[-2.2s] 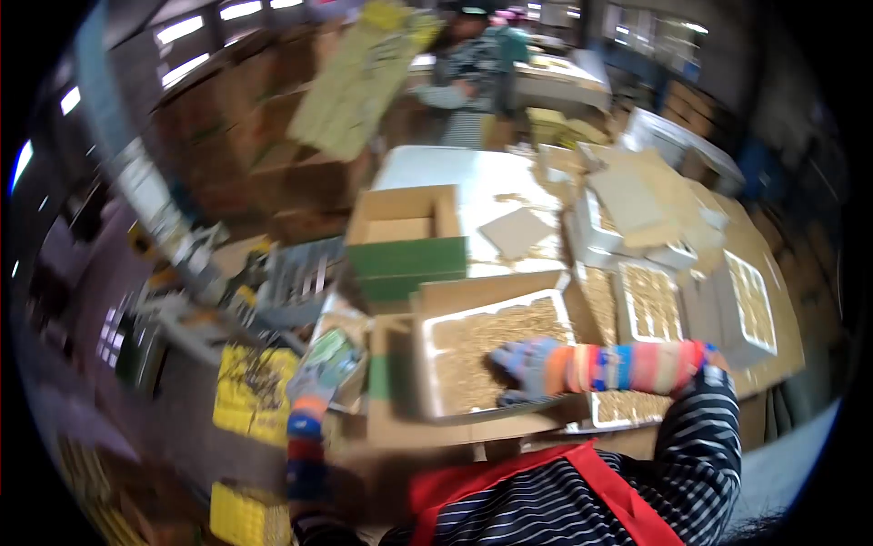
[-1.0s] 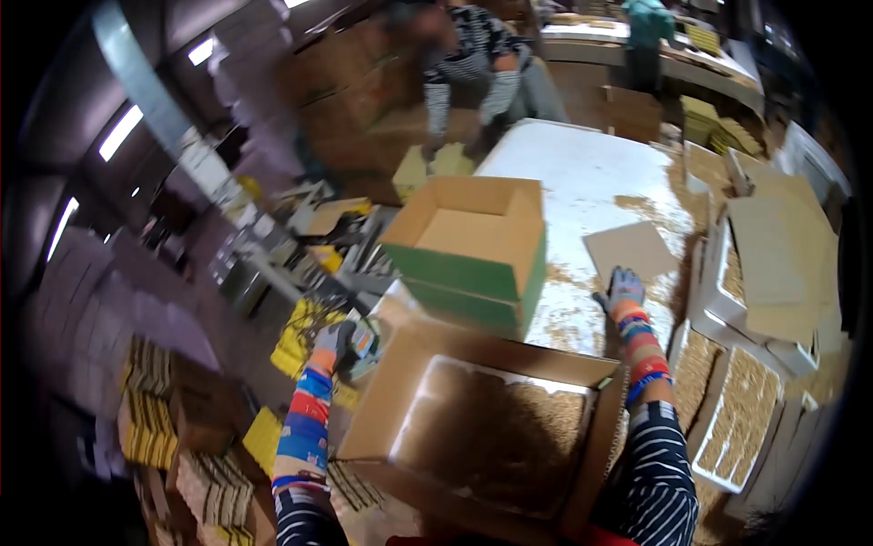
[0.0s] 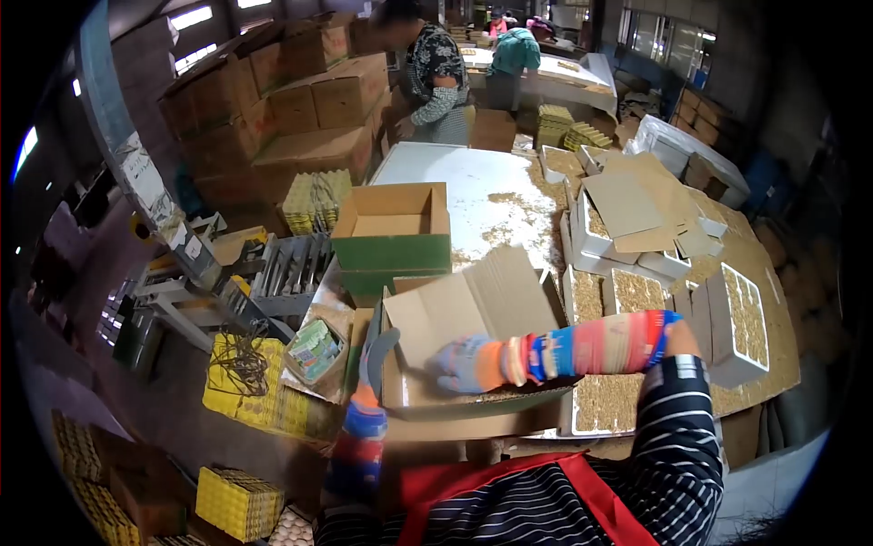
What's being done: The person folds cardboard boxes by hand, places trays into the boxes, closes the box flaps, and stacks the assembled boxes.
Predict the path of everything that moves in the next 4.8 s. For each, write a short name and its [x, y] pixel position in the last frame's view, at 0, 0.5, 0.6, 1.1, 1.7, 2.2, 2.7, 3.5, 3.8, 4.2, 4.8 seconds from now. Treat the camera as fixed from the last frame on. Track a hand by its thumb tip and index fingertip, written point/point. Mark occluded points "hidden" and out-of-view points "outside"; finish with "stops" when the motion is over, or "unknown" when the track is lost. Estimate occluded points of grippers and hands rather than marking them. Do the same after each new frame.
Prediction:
green and brown cardboard box: [475, 358] [482, 348] [480, 349] [532, 266] [390, 216] [391, 202] stops
green and brown cardboard box: hidden hidden hidden [457, 391] [457, 391] [457, 375] [446, 326] [418, 332] [438, 327] [432, 340] [436, 343]
brown cardboard sheet: [471, 317] [479, 355] [479, 355] [479, 355] [479, 355] hidden hidden hidden hidden hidden hidden
left hand: [389, 350]/[391, 332] [396, 358]/[401, 340] [414, 365]/[422, 351] [431, 257]/[452, 247] [330, 276]/[317, 265] [413, 446]/[439, 430] [386, 297]/[399, 271] [395, 340]/[407, 308] [387, 328]/[364, 273] [368, 325]/[372, 302] [375, 330]/[364, 288]
right hand: [440, 384]/[440, 371] [565, 323]/[550, 305] [552, 347]/[537, 332] [598, 296]/[581, 285] [440, 223]/[439, 210] [467, 445]/[449, 407] [498, 345]/[503, 287] [518, 439]/[484, 384] [493, 365]/[488, 310] [505, 322]/[527, 273] [566, 374]/[565, 329]

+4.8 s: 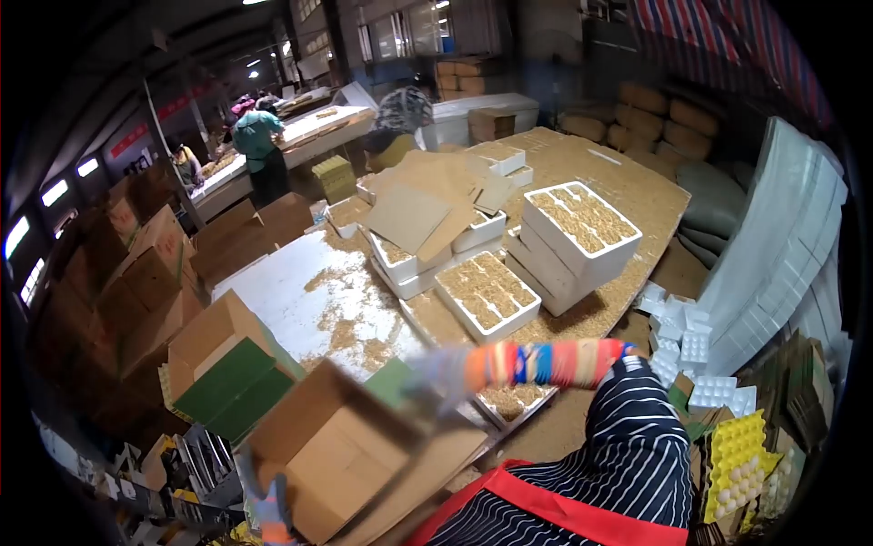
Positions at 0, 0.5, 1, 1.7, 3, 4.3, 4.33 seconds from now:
green and brown cardboard box: [331, 450] [338, 443] [348, 476] [343, 446] [343, 446] [299, 254] [293, 240]
brown cardboard sheet: [405, 217] [405, 217] [405, 217] [405, 217] [272, 382] [318, 242] [318, 242]
white foam tray of husks: [581, 221] [580, 222] [248, 417] [315, 462] [330, 449] hidden hidden
left hand: [273, 478]/[241, 452] [266, 474]/[252, 448] [273, 457]/[249, 431] [245, 493]/[236, 492] [240, 459]/[230, 446] [177, 405]/[180, 375] [177, 408]/[176, 382]
right hand: [439, 406]/[406, 375] [547, 234]/[542, 209] [379, 451]/[306, 413] [372, 482]/[352, 464] [364, 359]/[348, 362] [367, 264]/[347, 268] [354, 265]/[339, 262]

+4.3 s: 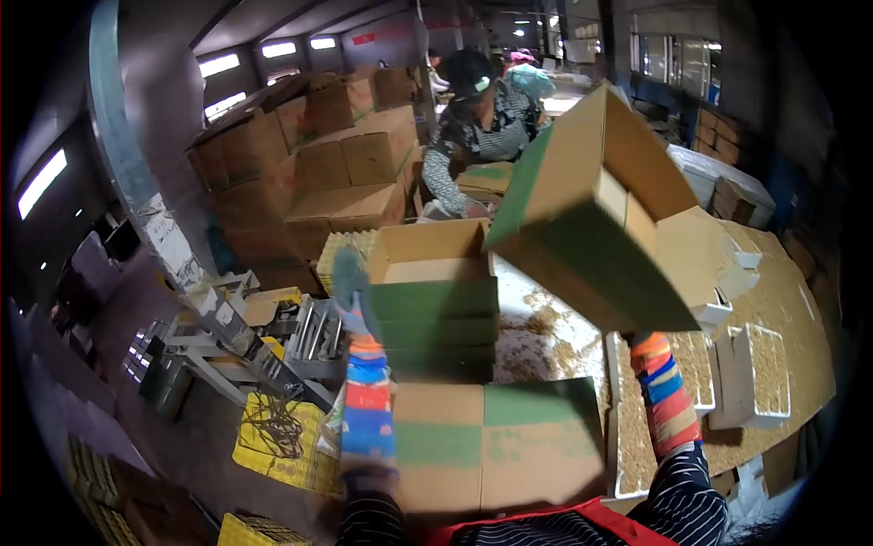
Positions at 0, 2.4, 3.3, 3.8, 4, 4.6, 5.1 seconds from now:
green and brown cardboard box: [593, 218] [427, 243] stops
green and brown cardboard box: [488, 445] [472, 442] [498, 428] [506, 442] [489, 449] [521, 438] [521, 438]
white foam tray of husks: [767, 371] [767, 371] [690, 399] [539, 419] [519, 449] stops
small printed leaflet: hidden hidden hidden hidden hidden [354, 415] [416, 421]
left hand: [366, 293]/[382, 270] [412, 436]/[393, 401] [435, 416]/[426, 371] [446, 394]/[427, 369] [435, 402]/[440, 392] [366, 435]/[359, 424] [348, 409]/[339, 403]
right hand: [634, 279]/[617, 265] [545, 450]/[541, 400] [726, 336]/[735, 302] [611, 486]/[643, 431] [547, 488]/[515, 453] [542, 475]/[528, 437] [626, 299]/[641, 277]

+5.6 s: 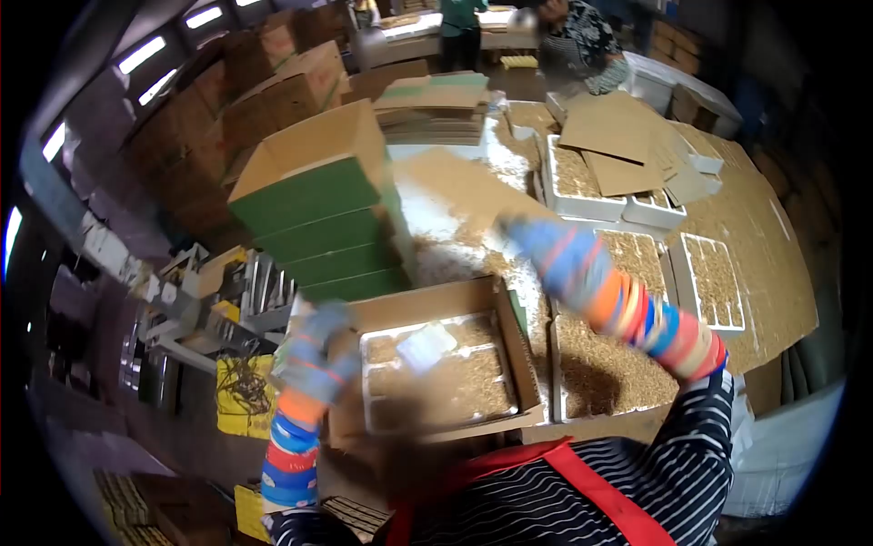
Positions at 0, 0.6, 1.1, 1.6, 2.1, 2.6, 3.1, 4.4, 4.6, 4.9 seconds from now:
green and brown cardboard box: [434, 362] [438, 366] [547, 146] [284, 152] [293, 134] stops
green and brown cardboard box: hidden hidden [414, 372] [414, 372] [392, 385] [380, 373] [394, 344] [416, 364] [427, 366] [425, 361]
brown cardboard sheet: [471, 198] [431, 375] hidden hidden hidden hidden hidden hidden hidden hidden
white foam tray of husks: [633, 270] [633, 270] [633, 270] [633, 270] [633, 270] [633, 270] hidden [626, 279] [617, 284] [603, 280]
left hand: [330, 346]/[320, 311] [382, 401]/[385, 370] [268, 226]/[287, 195] [265, 246]/[250, 236] [381, 449]/[393, 423] [312, 356]/[305, 296] [343, 362]/[321, 318] [333, 373]/[334, 336] [342, 375]/[350, 337] [345, 368]/[344, 322]
right hand: [525, 270]/[508, 246] [516, 368]/[506, 357] [601, 200]/[585, 191] [382, 151]/[387, 132] [438, 453]/[408, 415] [417, 408]/[397, 375] [457, 375]/[449, 347] [638, 269]/[649, 277] [637, 277]/[639, 274] [630, 271]/[633, 252]

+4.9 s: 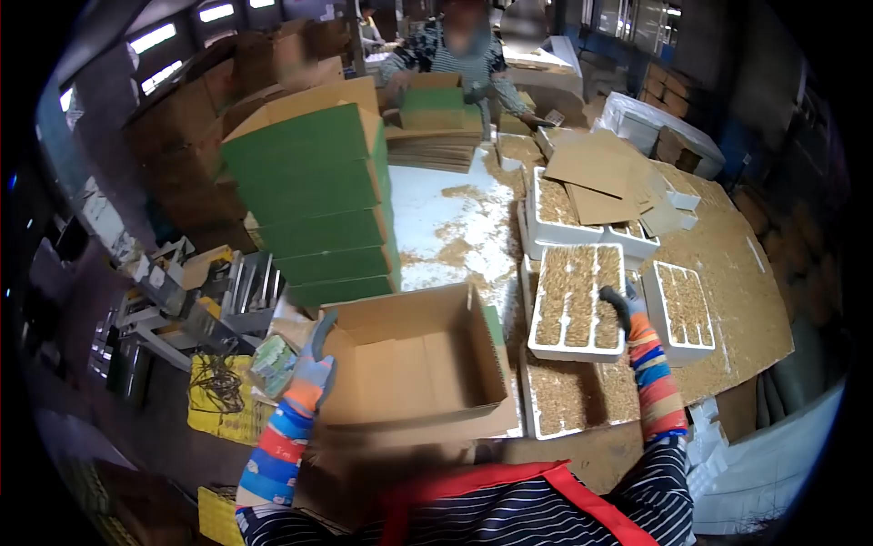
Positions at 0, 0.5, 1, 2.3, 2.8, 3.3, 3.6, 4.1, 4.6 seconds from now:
green and brown cardboard box: [409, 362] [411, 378] [381, 406] [414, 367] [414, 367] [414, 367] [414, 367] [456, 329] [360, 59]
brown cardboard sheet: [591, 164] [591, 164] [591, 164] [565, 211] [417, 255] [414, 378] [427, 356] [427, 356] hidden
white foam tray of husks: [578, 300] [422, 277] [414, 374] [418, 377] [418, 377] hidden hidden hidden hidden
small printed leaflet: hidden hidden hidden [251, 332] [417, 392] hidden hidden hidden hidden
left hand: [332, 362]/[335, 318] [358, 334]/[352, 311] [330, 332]/[331, 309] [232, 327]/[227, 317] [407, 349]/[392, 343] [251, 333]/[240, 334] [270, 341]/[266, 328] [401, 337]/[391, 294] [243, 189]/[243, 181]
right hand: [604, 291]/[607, 275] [459, 220]/[447, 217] [421, 327]/[406, 306] [558, 230]/[555, 208] [472, 289]/[442, 254] [413, 419]/[394, 393] [501, 351]/[492, 325] [537, 335]/[526, 322] [460, 65]/[437, 71]

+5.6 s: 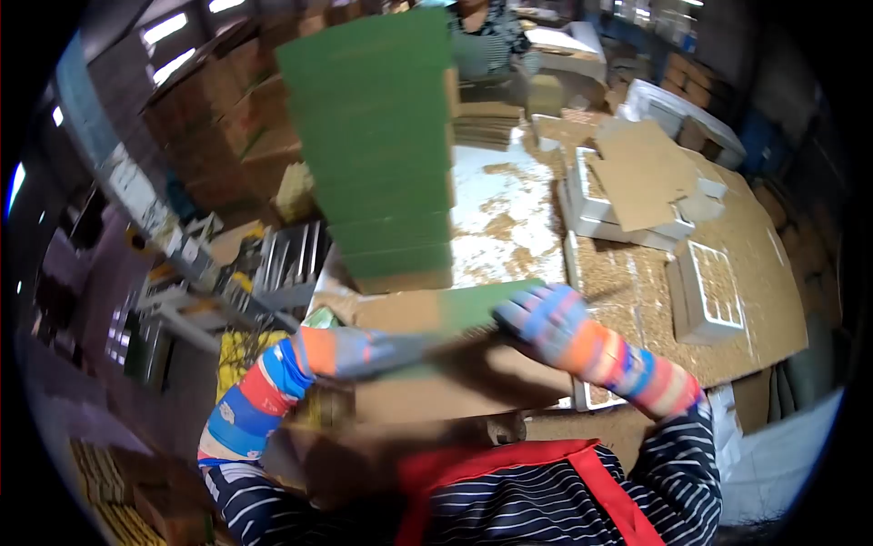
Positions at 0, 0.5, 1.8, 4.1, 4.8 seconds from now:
green and brown cardboard box: [457, 348] [443, 331] [424, 342] [471, 324] [471, 324]
white foam tray of husks: hidden hidden [628, 354] [454, 334] [481, 320]
left hand: [391, 359]/[417, 336] [327, 283]/[322, 250] [344, 315]/[337, 294] [311, 327]/[296, 329] [351, 266]/[344, 254]
right hand: [511, 336]/[502, 311] [558, 380]/[543, 347] [547, 388]/[573, 348] [506, 299]/[508, 274] [614, 223]/[617, 199]

